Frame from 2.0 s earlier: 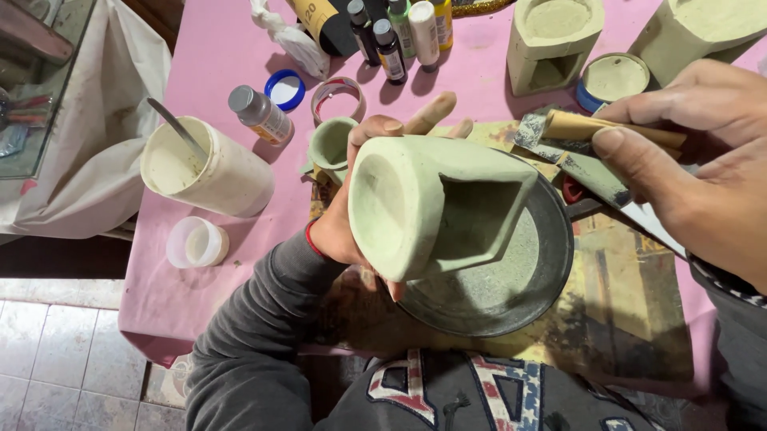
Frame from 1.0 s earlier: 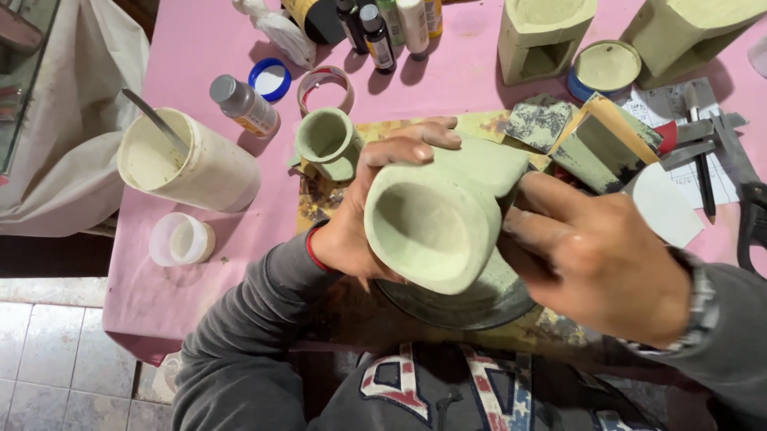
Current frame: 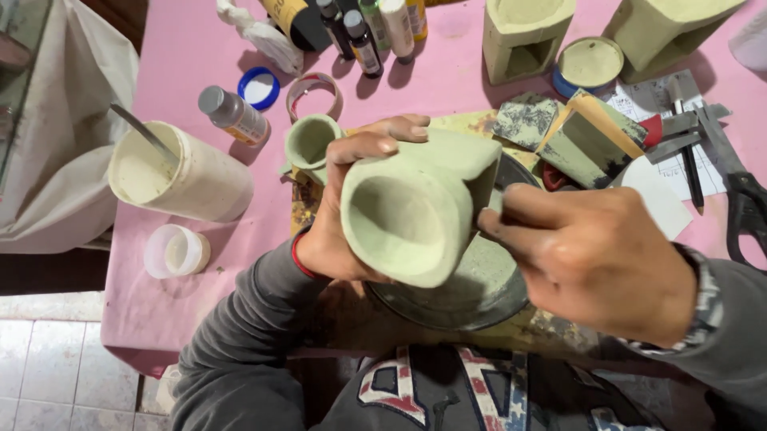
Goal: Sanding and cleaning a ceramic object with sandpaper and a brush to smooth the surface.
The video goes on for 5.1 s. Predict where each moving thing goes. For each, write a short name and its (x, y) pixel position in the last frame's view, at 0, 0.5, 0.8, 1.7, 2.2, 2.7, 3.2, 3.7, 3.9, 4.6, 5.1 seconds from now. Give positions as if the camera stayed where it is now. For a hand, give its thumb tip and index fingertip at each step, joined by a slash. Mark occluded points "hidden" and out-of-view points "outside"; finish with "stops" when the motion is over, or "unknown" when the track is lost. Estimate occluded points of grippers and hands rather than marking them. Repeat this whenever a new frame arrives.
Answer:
pale green ceramic oil burner: (419, 206) (427, 214) (420, 200) (408, 170) (414, 184) (429, 177) (426, 174) (424, 182) stops
rolled piece of tan sandpaper: (495, 200) hidden hidden (486, 209) (537, 175) (517, 173) (506, 179) (491, 157) (466, 180) (469, 157) (446, 209)
left hand: (423, 284)/(387, 161) (428, 282)/(396, 170) (420, 276)/(392, 154) (392, 243)/(384, 94) (330, 168)/(407, 129) (345, 141)/(420, 130) (348, 137)/(418, 127) (348, 128)/(429, 130) (352, 131)/(432, 132) (358, 128)/(435, 132) (359, 126)/(430, 128)
right hand: (506, 256)/(484, 231) (494, 264)/(469, 231) (491, 244)/(474, 212) (513, 227)/(497, 205) (568, 186)/(555, 162) (543, 182)/(537, 153) (530, 185)/(538, 157) (522, 155)/(512, 133) (478, 213)/(462, 196) (484, 165)/(483, 152) (467, 218)/(454, 212)

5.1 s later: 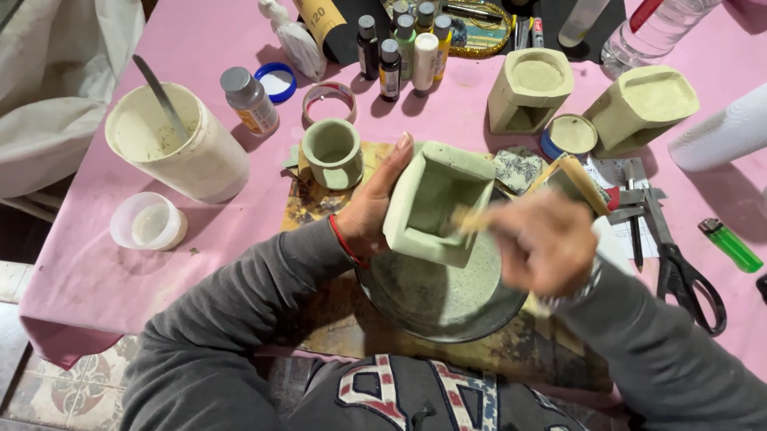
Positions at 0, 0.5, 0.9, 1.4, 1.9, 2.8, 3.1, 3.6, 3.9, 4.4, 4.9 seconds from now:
pale green ceramic oil burner: (439, 202) (436, 194) (439, 195) (441, 198) (444, 201) (431, 189) (429, 193) (440, 198) (436, 191) (444, 200) (430, 180)
rolled piece of tan sandpaper: (475, 220) (530, 182) (481, 223) (476, 218) (489, 202) (478, 227) (537, 154) (483, 219) (463, 242) (485, 246) (470, 252)
left hand: (400, 137)/(454, 157) (398, 134)/(452, 154) (407, 140)/(448, 160) (431, 156)/(441, 178) (437, 159)/(447, 184) (391, 131)/(448, 150) (388, 131)/(445, 149) (397, 147)/(445, 157) (427, 204)/(429, 155) (449, 223)/(440, 161) (433, 208)/(422, 141)
right hand: (491, 231)/(482, 224) (551, 187)/(566, 179) (495, 236)/(497, 223) (497, 215)/(500, 201) (501, 209)/(504, 193) (502, 212)/(511, 211) (549, 166)/(553, 170) (508, 231)/(496, 233) (468, 249)/(464, 260) (494, 230)/(485, 242) (473, 246)/(464, 256)

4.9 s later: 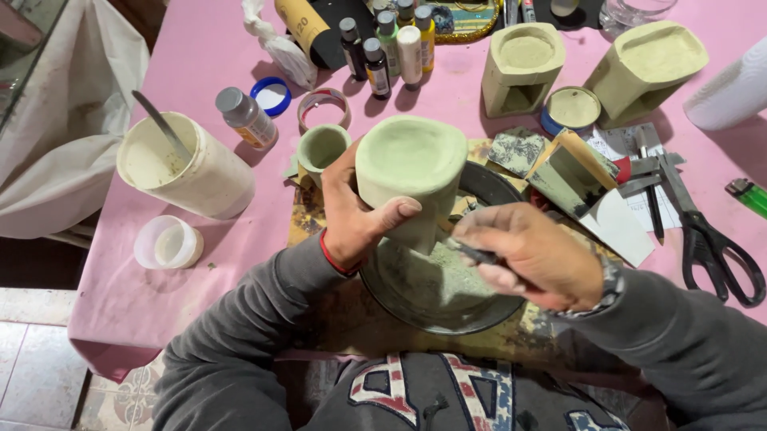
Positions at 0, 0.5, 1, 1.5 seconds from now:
pale green ceramic oil burner: (411, 177) (401, 179) (404, 184) (422, 202)
rolled piece of tan sandpaper: (465, 243) (452, 222) (476, 212) (480, 237)
left hand: (413, 205)/(401, 140) (398, 211)/(390, 140) (418, 243)/(375, 123) (429, 268)/(398, 141)
right hand: (466, 236)/(460, 248) (481, 233)/(478, 228) (485, 211)/(474, 221) (461, 237)/(451, 247)

